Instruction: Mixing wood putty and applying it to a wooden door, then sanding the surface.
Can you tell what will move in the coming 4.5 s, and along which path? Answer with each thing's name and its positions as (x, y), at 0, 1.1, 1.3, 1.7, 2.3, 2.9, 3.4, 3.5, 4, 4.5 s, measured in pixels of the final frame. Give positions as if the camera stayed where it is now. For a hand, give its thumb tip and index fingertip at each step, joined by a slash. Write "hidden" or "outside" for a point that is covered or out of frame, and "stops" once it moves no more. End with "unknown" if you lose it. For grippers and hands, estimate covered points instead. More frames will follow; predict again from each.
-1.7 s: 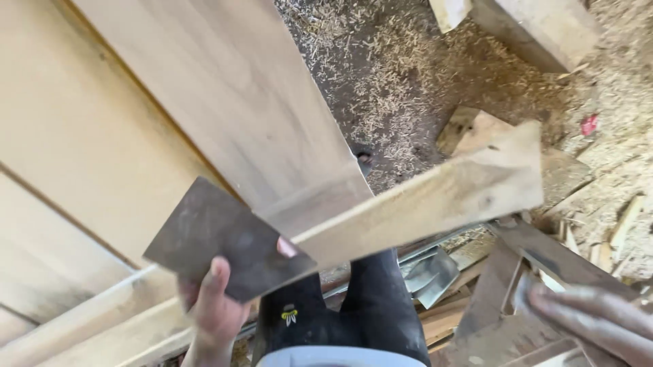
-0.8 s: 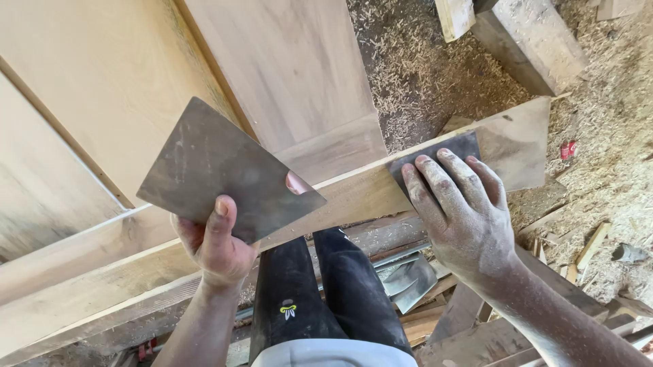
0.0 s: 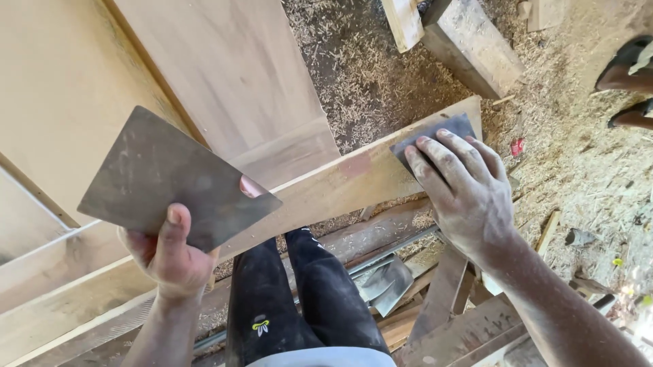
large metal scraper plate: (168, 183) (291, 178) (129, 208) (121, 228) (120, 215) (123, 215) (132, 206) (127, 218) (145, 214) (132, 226)
small dark putty scraper: (434, 143) (450, 211) (467, 153) (462, 180) (451, 186) (431, 200) (417, 157) (417, 186) (388, 160) (450, 158)
left hand: (177, 212)/(151, 190) (279, 197)/(280, 164) (149, 234)/(143, 217) (140, 244)/(119, 236) (141, 240)/(111, 239) (140, 238)/(124, 237) (145, 235)/(134, 231) (139, 238)/(128, 231) (153, 237)/(151, 233) (141, 244)/(137, 242)
right hand: (434, 172)/(408, 152) (475, 243)/(427, 224) (483, 165)/(452, 151) (470, 193)/(443, 180) (452, 198)/(428, 182) (441, 218)/(410, 200) (408, 187)/(392, 165) (422, 204)/(398, 187) (395, 189)/(389, 149) (468, 173)/(445, 156)

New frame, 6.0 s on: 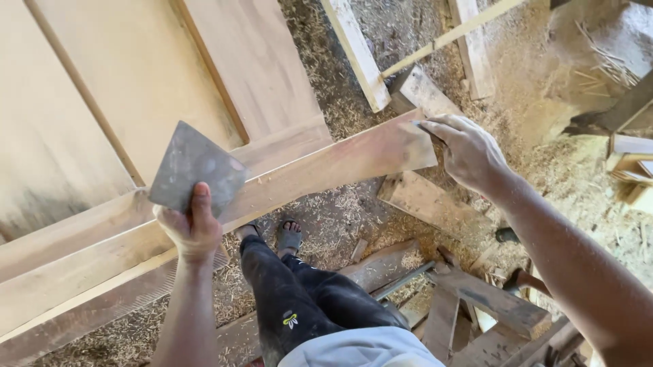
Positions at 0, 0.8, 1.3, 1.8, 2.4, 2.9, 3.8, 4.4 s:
large metal scraper plate: (196, 170) (199, 169) (199, 170) (200, 168) (249, 239) outside (61, 267) (121, 271)
small dark putty scraper: (428, 131) (407, 137) (413, 144) (427, 133) (415, 346) (298, 326) (374, 177) (326, 165)
left hand: (197, 182)/(200, 186) (198, 176)/(204, 181) (197, 178)/(206, 183) (198, 177)/(207, 175) (225, 248)/(232, 212) outside/(84, 335) (44, 280)/(55, 250) (113, 272)/(117, 257)
right hand: (438, 134)/(419, 126) (417, 138)/(397, 132) (424, 143)/(405, 134) (437, 137)/(418, 124) (414, 353)/(429, 340) (324, 364)/(286, 364) (389, 194)/(368, 174) (349, 168)/(318, 160)

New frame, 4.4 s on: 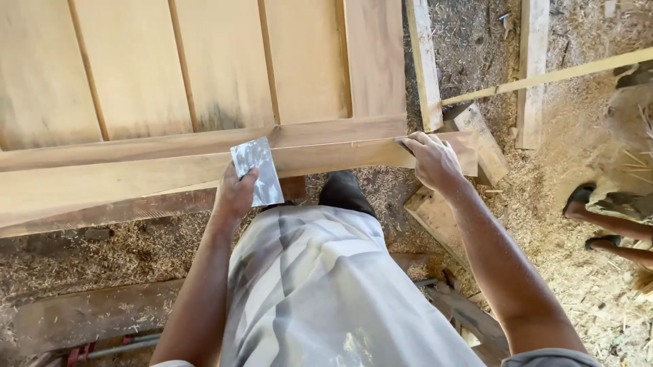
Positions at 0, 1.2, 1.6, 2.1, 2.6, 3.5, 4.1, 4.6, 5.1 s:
large metal scraper plate: (257, 171) (258, 172) (256, 171) (253, 171) (252, 171) (340, 154) (350, 185) (350, 204) (381, 198)
small dark putty scraper: (406, 146) hidden (375, 155) (378, 145) (387, 147) (385, 236) (419, 216) (396, 207) (450, 186)
left hand: (255, 169)/(256, 162) (254, 169)/(255, 161) (255, 167)/(255, 159) (250, 167)/(249, 160) (249, 166)/(249, 159) (334, 158)/(336, 136) (343, 193)/(346, 171) (346, 202)/(351, 171) (378, 202)/(384, 184)
right hand: (423, 152)/(402, 141) (424, 161)/(416, 148) (378, 165)/(375, 148) (376, 165)/(365, 142) (386, 158)/(380, 148) (381, 266)/(391, 267) (431, 213)/(425, 198) (394, 178)/(407, 179) (439, 214)/(422, 197)

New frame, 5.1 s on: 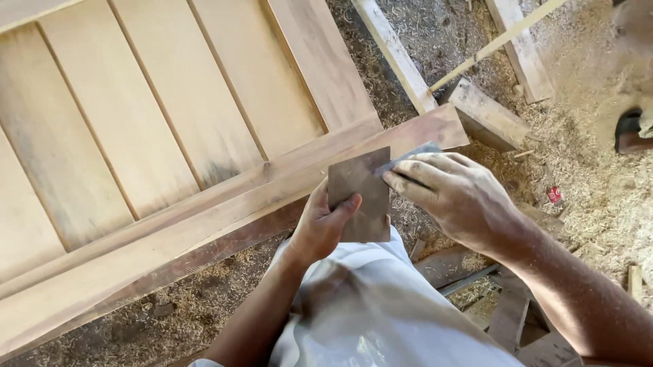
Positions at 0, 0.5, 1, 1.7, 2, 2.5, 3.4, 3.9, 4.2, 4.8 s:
large metal scraper plate: (360, 194) (292, 175) (282, 208) (286, 205) (290, 208) (285, 206) stops
small dark putty scraper: (408, 161) (448, 167) (456, 124) (448, 119) (431, 152) (472, 126) (453, 141) (449, 151) (448, 141) (446, 161)
left hand: (357, 198)/(359, 181) (294, 178)/(297, 170) (281, 205)/(283, 202) (287, 205)/(282, 201) (291, 204)/(285, 202) (286, 205)/(281, 199) stops
right hand: (410, 190)/(387, 179) (461, 173)/(440, 170) (463, 121)/(447, 121) (462, 126)/(445, 118) (445, 150)/(429, 144) (485, 129)/(468, 124) (460, 144)/(448, 133) (448, 165)/(445, 147) (461, 153)/(450, 137) (452, 169)/(443, 156)

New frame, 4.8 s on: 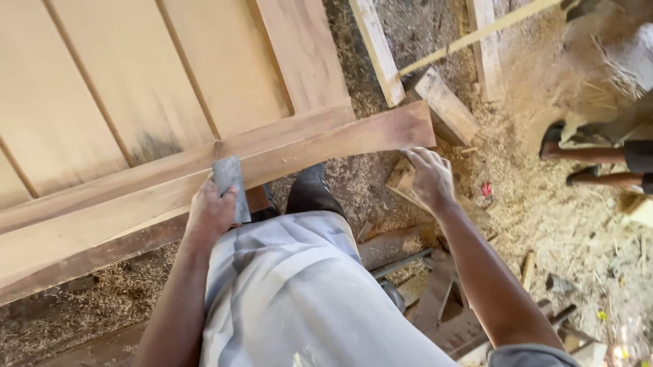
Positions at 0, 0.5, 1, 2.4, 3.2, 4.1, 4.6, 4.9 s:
large metal scraper plate: (232, 190) (228, 189) (262, 177) (191, 204) (192, 205) (346, 267) outside outside
small dark putty scraper: (407, 154) (389, 180) (335, 255) (327, 149) (359, 141) (400, 286) (356, 286) (323, 327)
left hand: (231, 187)/(225, 178) (228, 186)/(221, 179) (245, 189)/(254, 164) (192, 208)/(189, 198) (197, 206)/(190, 199) (347, 287)/(343, 253) outside/(342, 336) outside/(278, 365)
right hand: (412, 163)/(405, 149) (375, 158)/(376, 150) (339, 271)/(345, 271) (343, 167)/(335, 149) (365, 170)/(363, 142) (397, 319)/(397, 315) (410, 259)/(386, 272) (339, 289)/(332, 292)

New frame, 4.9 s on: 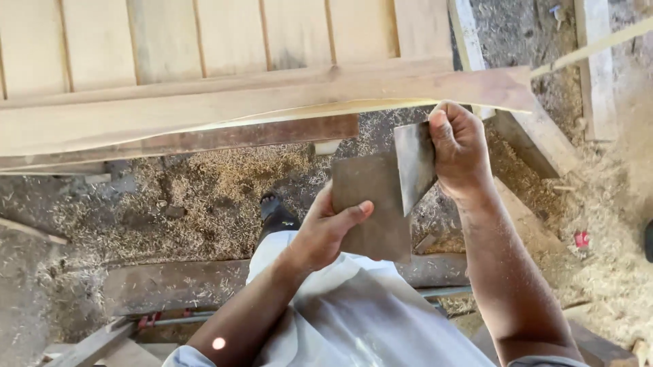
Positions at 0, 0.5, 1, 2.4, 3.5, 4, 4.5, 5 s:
large metal scraper plate: (371, 206) (201, 176) (191, 205) (84, 321) outside outside outside outside
small dark putty scraper: (414, 165) (322, 172) (205, 167) (49, 259) outside outside outside outside
left hand: (367, 205)/(370, 180) (195, 184)/(203, 155) (187, 194)/(192, 171) (36, 327)/(50, 294) outside outside outside outside
right hand: (443, 113)/(430, 134) (313, 151)/(335, 154) (210, 187)/(243, 163) (49, 278)/(38, 240) outside outside outside outside

